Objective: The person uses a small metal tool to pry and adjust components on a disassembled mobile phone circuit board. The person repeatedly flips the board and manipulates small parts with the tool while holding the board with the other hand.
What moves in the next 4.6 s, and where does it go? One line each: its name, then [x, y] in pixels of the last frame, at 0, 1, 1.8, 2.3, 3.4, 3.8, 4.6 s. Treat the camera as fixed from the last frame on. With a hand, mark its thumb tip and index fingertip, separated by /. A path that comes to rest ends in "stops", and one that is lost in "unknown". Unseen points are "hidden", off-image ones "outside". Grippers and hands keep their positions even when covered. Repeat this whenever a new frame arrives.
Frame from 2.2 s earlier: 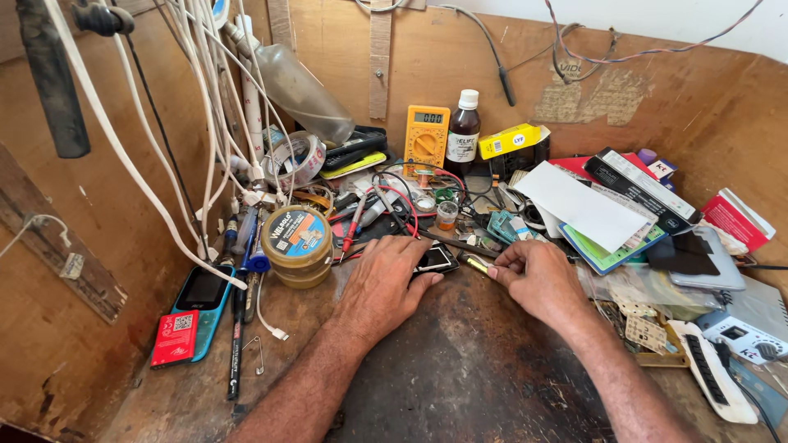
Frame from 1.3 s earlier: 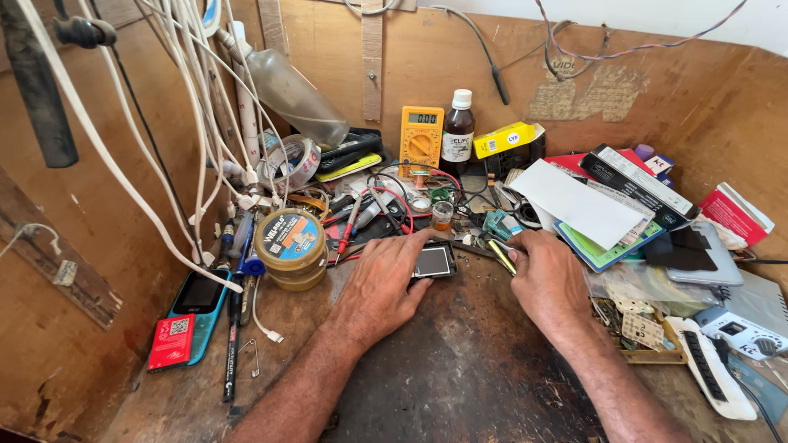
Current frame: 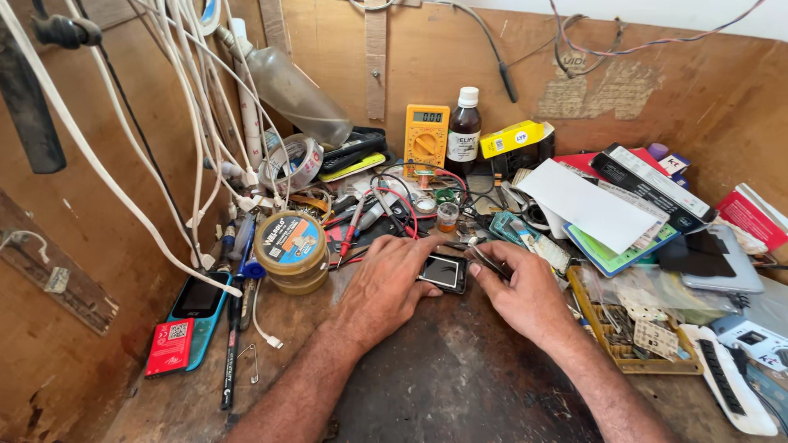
phone circuit board with screen: [437, 271] [436, 271] [437, 269] [434, 269] [432, 259] [424, 237] [405, 230]
black plastic phone housing: [461, 276] [460, 274] [461, 271] [455, 276] [459, 271] [451, 258] [436, 252]
metal tweezers: [490, 262] [480, 258] [482, 254] [482, 250] [487, 251] [491, 241] [482, 237]
left hand: [437, 293]/[443, 237] [437, 293]/[442, 241] [442, 293]/[450, 253] [441, 296]/[443, 252] [450, 286]/[432, 222] [413, 201]/[388, 199] [430, 222]/[384, 204]
right hand: [474, 271]/[479, 254] [453, 299]/[464, 269] [454, 290]/[464, 260] [464, 267]/[464, 248] [467, 254]/[462, 261] [469, 242]/[467, 241] [485, 237]/[476, 226]

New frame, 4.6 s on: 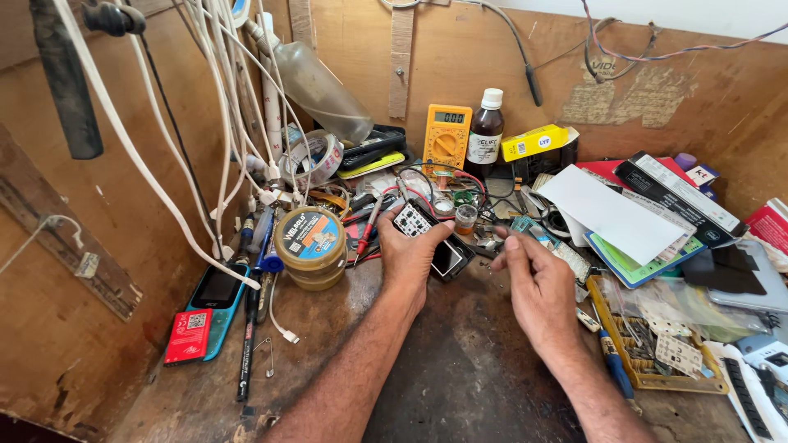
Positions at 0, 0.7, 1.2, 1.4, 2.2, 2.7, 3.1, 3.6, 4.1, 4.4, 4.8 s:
metal tweezers: [502, 244] [482, 260] [475, 261] [471, 261] [482, 267] [483, 267] [483, 268] [482, 268] [483, 270] [478, 267] [473, 262]
right hand: [506, 244]/[497, 232] [484, 273]/[482, 257] [481, 272]/[476, 257] stops

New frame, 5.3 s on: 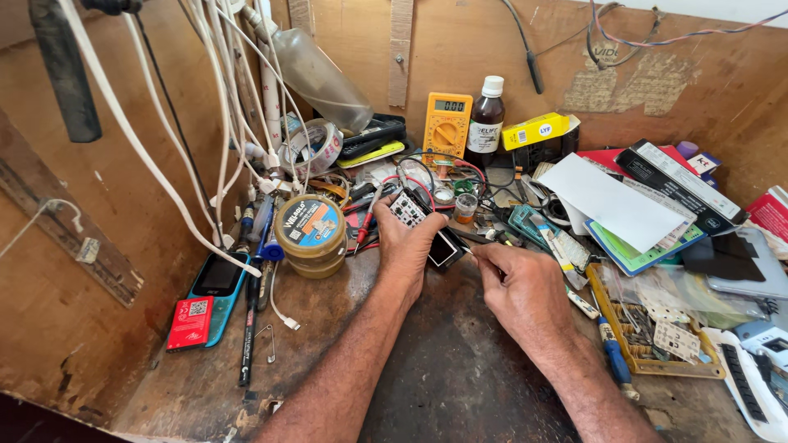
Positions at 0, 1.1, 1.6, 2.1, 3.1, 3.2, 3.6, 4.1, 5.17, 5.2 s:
phone circuit board with screen: [417, 220] [414, 218] [425, 220] [428, 221] [421, 238] [422, 238] [427, 238] [429, 242] [437, 237] [438, 237]
black plastic phone housing: [454, 246] [449, 240] [449, 241] [452, 237] [467, 212] [479, 208] [550, 206] [545, 221] [542, 211] [542, 211]
metal tweezers: [473, 251] [499, 247] [500, 239] [507, 244] [541, 244] [552, 243] [618, 241] [609, 242] [491, 267] [493, 267]
left hand: [442, 216]/[402, 194] [439, 214]/[402, 189] [449, 212]/[416, 190] [446, 214]/[423, 188] [410, 205]/[435, 180] [410, 204]/[437, 179] [414, 196]/[452, 180] [432, 213]/[457, 182] [432, 216]/[451, 174] [433, 217]/[451, 174]
right hand: [480, 262]/[476, 251] [488, 251]/[494, 241] [474, 237]/[470, 245] [478, 237]/[480, 251] [511, 228]/[505, 243] [522, 226]/[517, 237] [588, 222]/[580, 235] [582, 234]/[582, 246] [457, 255]/[460, 264] [459, 255]/[463, 264]

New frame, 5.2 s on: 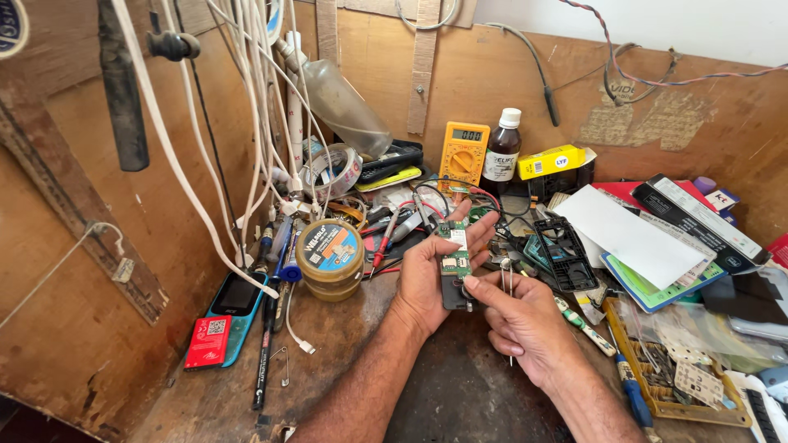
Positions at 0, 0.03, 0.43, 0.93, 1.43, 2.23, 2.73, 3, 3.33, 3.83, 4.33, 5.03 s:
phone circuit board with screen: [454, 263] [455, 263] [471, 258] [485, 260] [497, 260] [496, 264] [494, 270] [481, 285] [453, 257] [451, 241] [467, 256] [486, 265]
metal tweezers: [508, 295] [510, 295] [531, 296] [539, 294] [549, 294] [560, 288] [562, 285] [549, 273] [597, 257] [488, 288] [505, 282] [518, 313]
left hand: [451, 243]/[469, 201] [451, 243]/[470, 202] [458, 250]/[476, 207] [444, 231]/[476, 209] [449, 229]/[477, 215] [467, 247]/[481, 226] [470, 237]/[485, 237] [489, 276]/[497, 274] [464, 248]/[474, 239] [457, 236]/[463, 226] [470, 248]/[476, 238] [490, 261]/[497, 250]
right hand: [475, 282]/[477, 292] [476, 282]/[479, 291] [501, 275]/[505, 283] [516, 267]/[520, 278] [529, 268]/[527, 277] [534, 259]/[538, 273] [538, 257]/[537, 268] [516, 255]/[515, 267] [571, 236]/[565, 253] [483, 304]/[484, 289] [499, 287]/[503, 275] [518, 253]/[529, 240]

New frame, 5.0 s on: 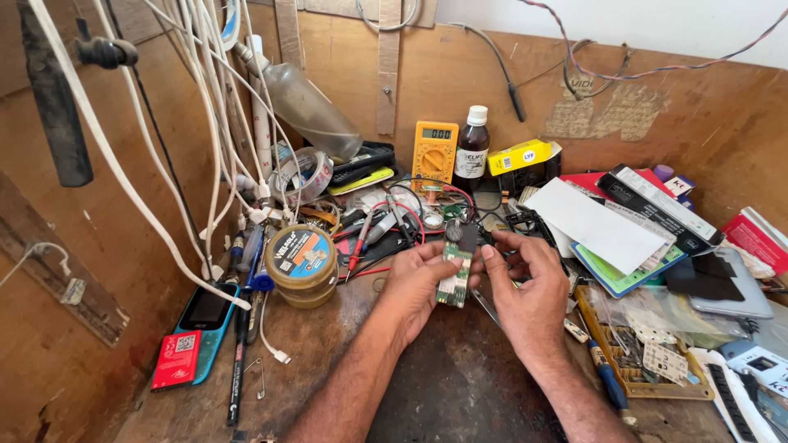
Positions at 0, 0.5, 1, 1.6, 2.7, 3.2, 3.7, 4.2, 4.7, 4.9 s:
phone circuit board with screen: [457, 265] [461, 269] [471, 273] [452, 259] [436, 253] [435, 252] [432, 251] [430, 250] stops
left hand: [461, 260]/[467, 249] [463, 262]/[462, 245] [466, 256]/[458, 230] [441, 238]/[465, 238] [423, 236]/[449, 231] [422, 236]/[447, 233] [420, 237]/[442, 232] [418, 237]/[440, 232] [433, 249]/[436, 225] [430, 248]/[433, 223]
right hand: [486, 251]/[496, 237] [475, 263]/[471, 262] [484, 254]/[483, 259] [475, 253]/[465, 245] [443, 291]/[445, 276] [441, 291]/[441, 278] [439, 290]/[439, 277] [438, 291]/[438, 279] [465, 269]/[459, 269] [462, 276]/[454, 274]

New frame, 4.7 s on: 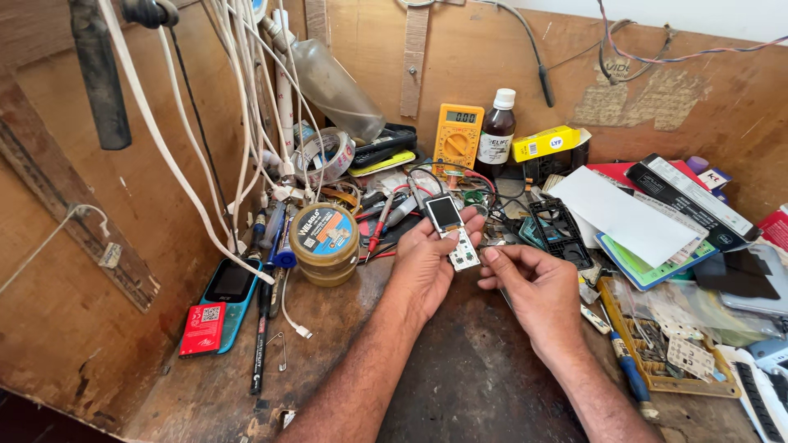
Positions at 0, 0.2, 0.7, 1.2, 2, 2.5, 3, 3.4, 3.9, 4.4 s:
phone circuit board with screen: [452, 233] [450, 230] [449, 231] [449, 231] [450, 228] [450, 228] [450, 228] [474, 225] [496, 267] [493, 272]
left hand: [458, 233]/[462, 209] [456, 231]/[459, 206] [456, 231]/[459, 206] [457, 231]/[460, 207] [456, 233]/[459, 205] [457, 234]/[460, 206] [459, 231]/[458, 201] [461, 208]/[467, 207] [499, 251]/[496, 251] [503, 274]/[506, 263]
right hand: [491, 253]/[484, 254] [487, 261]/[478, 258] [486, 261]/[475, 259] [487, 261]/[476, 258] [488, 262]/[476, 258] [488, 260]/[477, 258] [487, 256]/[477, 260] [520, 240]/[510, 245] [534, 240]/[528, 244] [594, 246]/[597, 240]

